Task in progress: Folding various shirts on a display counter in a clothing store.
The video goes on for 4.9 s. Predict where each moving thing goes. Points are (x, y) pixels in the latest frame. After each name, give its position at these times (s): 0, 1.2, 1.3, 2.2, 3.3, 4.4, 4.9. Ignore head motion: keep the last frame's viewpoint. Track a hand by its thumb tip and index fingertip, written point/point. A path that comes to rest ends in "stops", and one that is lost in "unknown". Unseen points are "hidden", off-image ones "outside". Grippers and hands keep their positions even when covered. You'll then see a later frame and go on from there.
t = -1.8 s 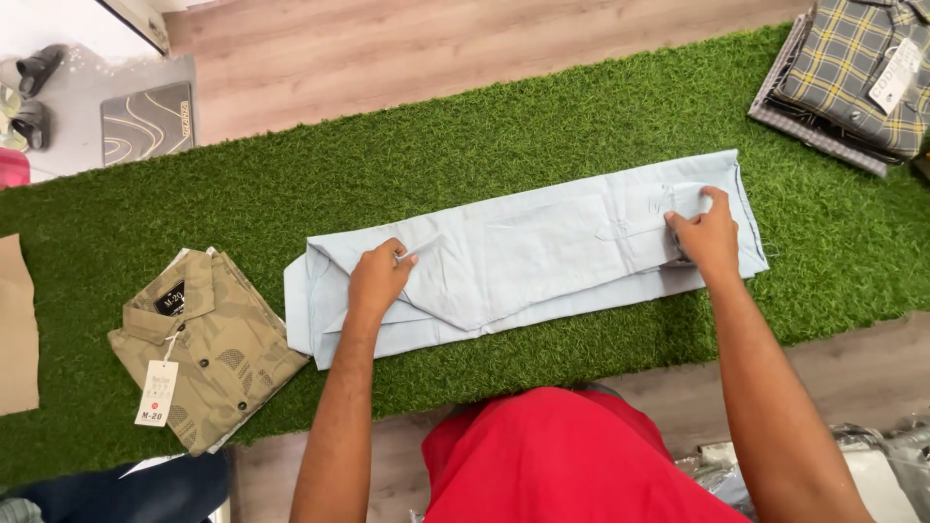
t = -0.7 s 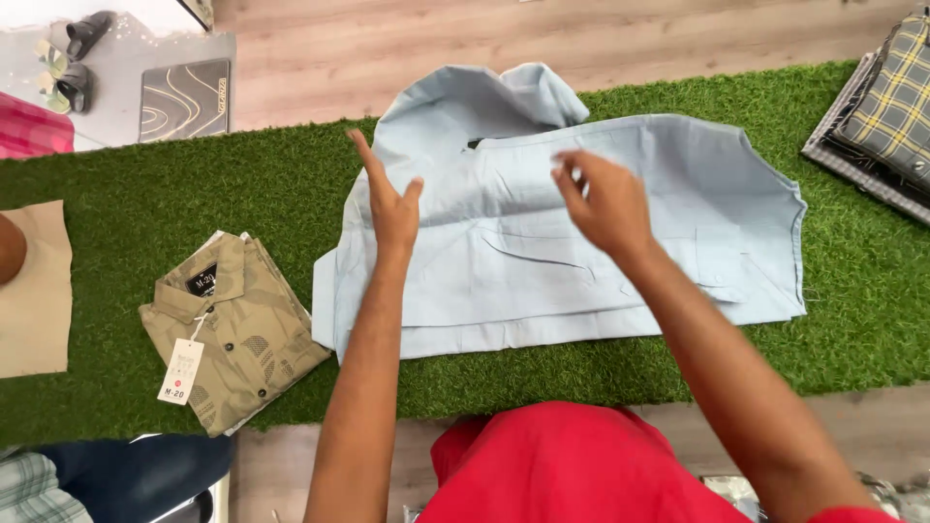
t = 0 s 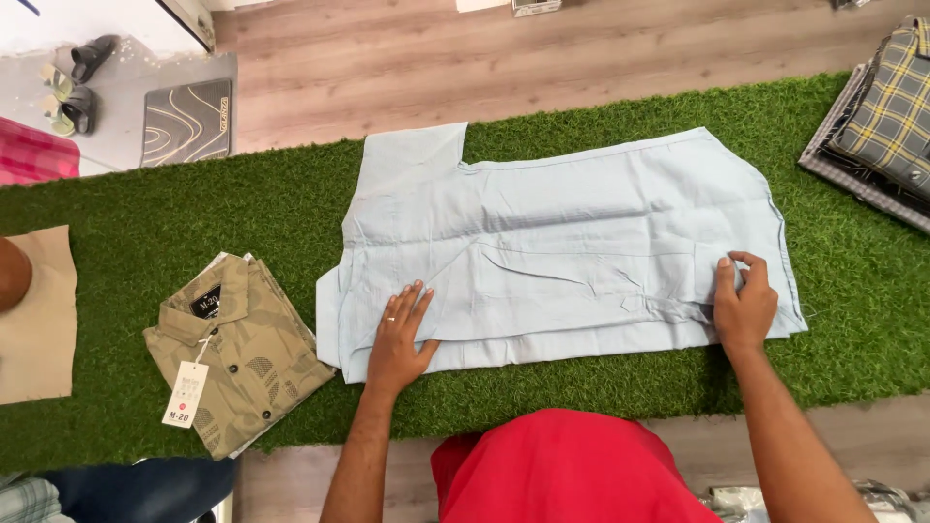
light blue shirt: (559, 259) (554, 226) (560, 228) (564, 246) (559, 268) (582, 278) (572, 287)
left hand: (435, 339)/(430, 289) (394, 440)/(399, 444) (390, 447)/(395, 455) (377, 398)/(363, 402) (414, 315)/(394, 295) (401, 438)/(407, 441) (364, 392)/(372, 386)
right hand: (725, 261)/(736, 259) (746, 314)/(748, 319) (748, 320)/(746, 322) (774, 341)/(774, 347) (752, 260)/(801, 244) (789, 394)/(781, 398) (813, 348)/(803, 352)

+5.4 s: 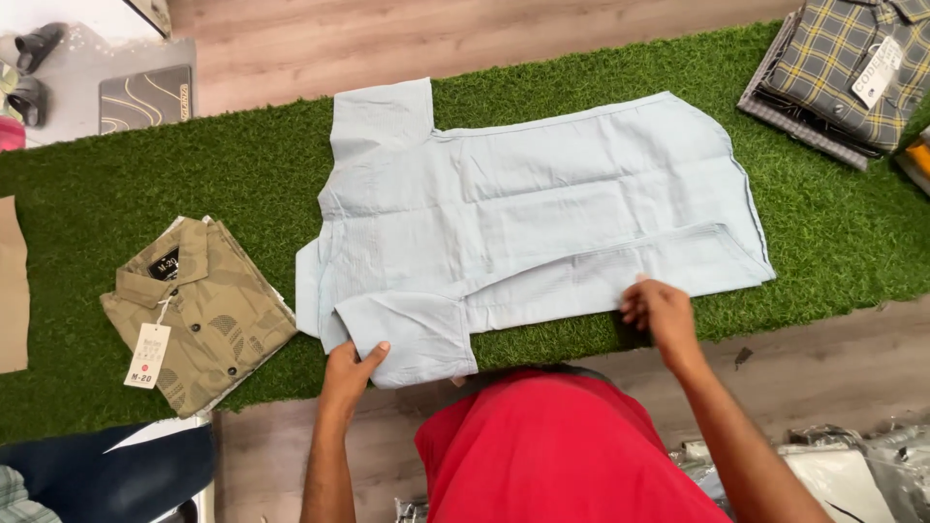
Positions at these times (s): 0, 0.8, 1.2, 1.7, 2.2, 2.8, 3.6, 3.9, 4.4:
light blue shirt: (530, 225) (534, 235) (520, 239) (537, 233) (532, 230) (538, 224) (537, 227) (540, 227) (527, 251)
left hand: (386, 343)/(386, 344) (381, 288)/(400, 276) (388, 289)/(404, 275) (364, 322)/(368, 313) (433, 305)/(403, 271) (463, 267)/(449, 231) (389, 201)/(348, 178) (381, 150)/(365, 158) (353, 235)/(342, 213)
right hand: (644, 280)/(627, 300) (545, 371)/(532, 371) (600, 275)/(616, 270) (613, 243)/(639, 209) (695, 228)/(730, 208) (483, 268)/(486, 236) (629, 170)/(649, 140) (626, 143)/(614, 110) (683, 183)/(683, 181)

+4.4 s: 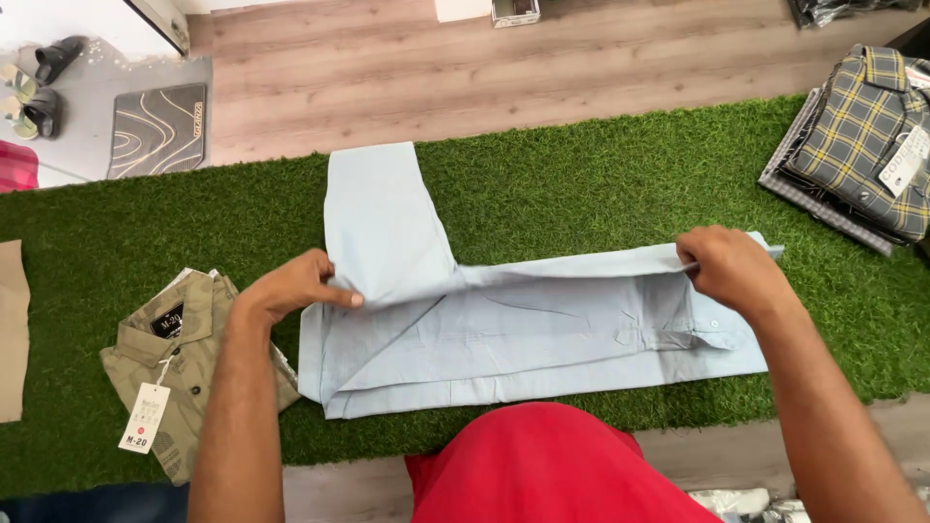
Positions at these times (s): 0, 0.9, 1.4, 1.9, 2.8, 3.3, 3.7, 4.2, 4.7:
left hand: (356, 304)/(345, 275) (385, 326)/(384, 295) (395, 319)/(378, 301) (398, 373)/(419, 332) (458, 326)/(462, 302) (462, 348)/(444, 317) stops
right hand: (696, 262)/(696, 261) (492, 324)/(489, 288) (669, 276)/(708, 251) (467, 257)/(418, 292) (760, 285)/(760, 276) (619, 313)/(640, 293) (521, 326)/(536, 282) (715, 279)/(787, 289) (722, 289)/(743, 288)

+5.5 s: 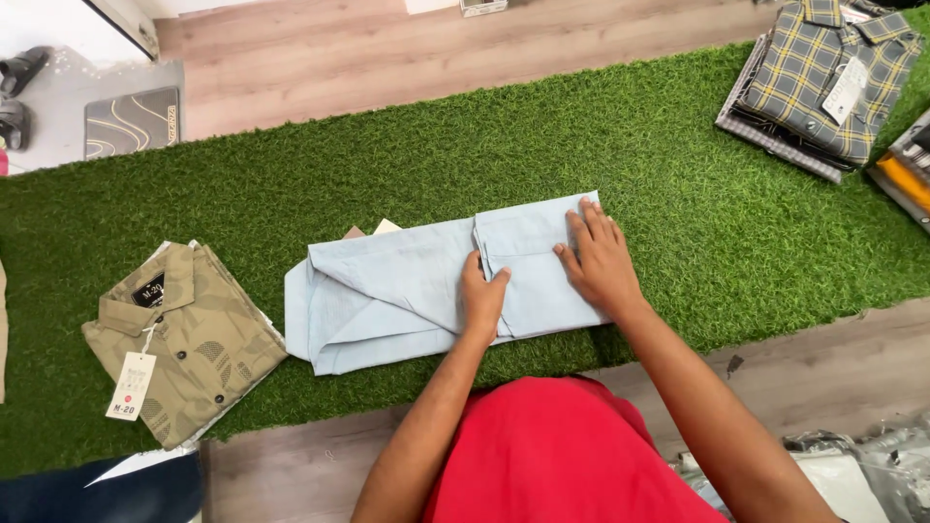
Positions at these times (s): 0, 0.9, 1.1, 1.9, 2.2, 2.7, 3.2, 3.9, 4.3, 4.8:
light blue shirt: (453, 283) (452, 276) (452, 278) (454, 279) (466, 276) (427, 280) (408, 286) (426, 286) (475, 268) (467, 273)
left hand: (507, 270)/(488, 253) (505, 274)/(495, 233) (505, 276)/(494, 234) (506, 276)/(495, 234) (516, 275)/(501, 236) (408, 279)/(418, 265) (383, 297)/(361, 263) (410, 301)/(417, 268) (425, 256)/(420, 243) (466, 327)/(445, 298)
right hand: (559, 246)/(574, 211) (582, 287)/(584, 273) (580, 279)/(588, 280) (604, 258)/(610, 261) (600, 254)/(608, 252) (443, 315)/(438, 284) (439, 285)/(441, 246) (483, 312)/(471, 278) (484, 359)/(482, 321) (559, 286)/(576, 265)

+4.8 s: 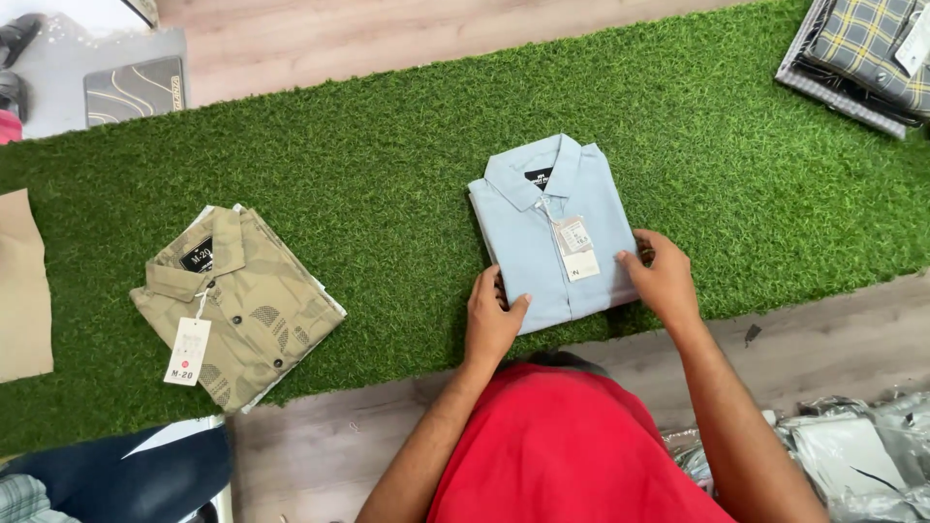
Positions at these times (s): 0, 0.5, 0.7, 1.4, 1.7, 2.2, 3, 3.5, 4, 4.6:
light blue shirt: (552, 235) (550, 235) (554, 236) (788, 161) outside outside (897, 11) stops
olive patterned shirt: (235, 309) (235, 309) (235, 309) (235, 309) (235, 309) (235, 309) (235, 309) (235, 309) (238, 314) (435, 246)
left hand: (526, 295)/(502, 266) (515, 288)/(484, 266) (519, 285)/(503, 285) (711, 193)/(712, 161) (851, 54)/outside (832, 34)/(829, 5) (490, 265)/(488, 257) (298, 359)/(284, 353) (256, 359)/(234, 378) (379, 313)/(372, 284)
right hand: (620, 254)/(636, 233) (615, 245)/(633, 231) (617, 252)/(634, 254) (820, 213)/(819, 192) outside outside (700, 231)/(691, 217) (505, 272)/(496, 266) (458, 326)/(451, 318) (481, 249)/(471, 239)

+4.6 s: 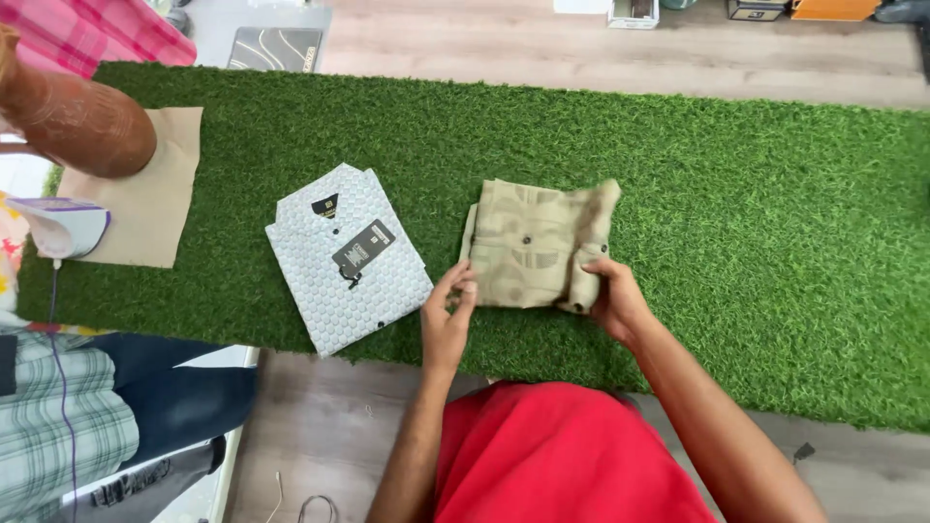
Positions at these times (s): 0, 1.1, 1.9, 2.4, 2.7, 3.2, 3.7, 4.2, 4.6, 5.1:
olive patterned shirt: (538, 247) (568, 261) (634, 278) (666, 272) (663, 268) (659, 269) (651, 236) (665, 239) (660, 239) (659, 174)
left hand: (482, 289)/(478, 263) (484, 281)/(499, 266) (478, 278)/(492, 262) (411, 278)/(418, 262) (506, 254)/(501, 239) (563, 236)/(550, 234) (520, 80)/(511, 70) (559, 315)/(545, 244) (543, 278)/(545, 231) (542, 187)/(552, 152)
right hand: (586, 262)/(573, 250) (650, 276)/(635, 271) (682, 279)/(722, 255) (909, 273)/(922, 270) (828, 288)/(840, 274) (808, 271)/(813, 267) (812, 18)/outside (834, 257)/(869, 237) (853, 272)/(866, 271) (847, 203)/(853, 198)

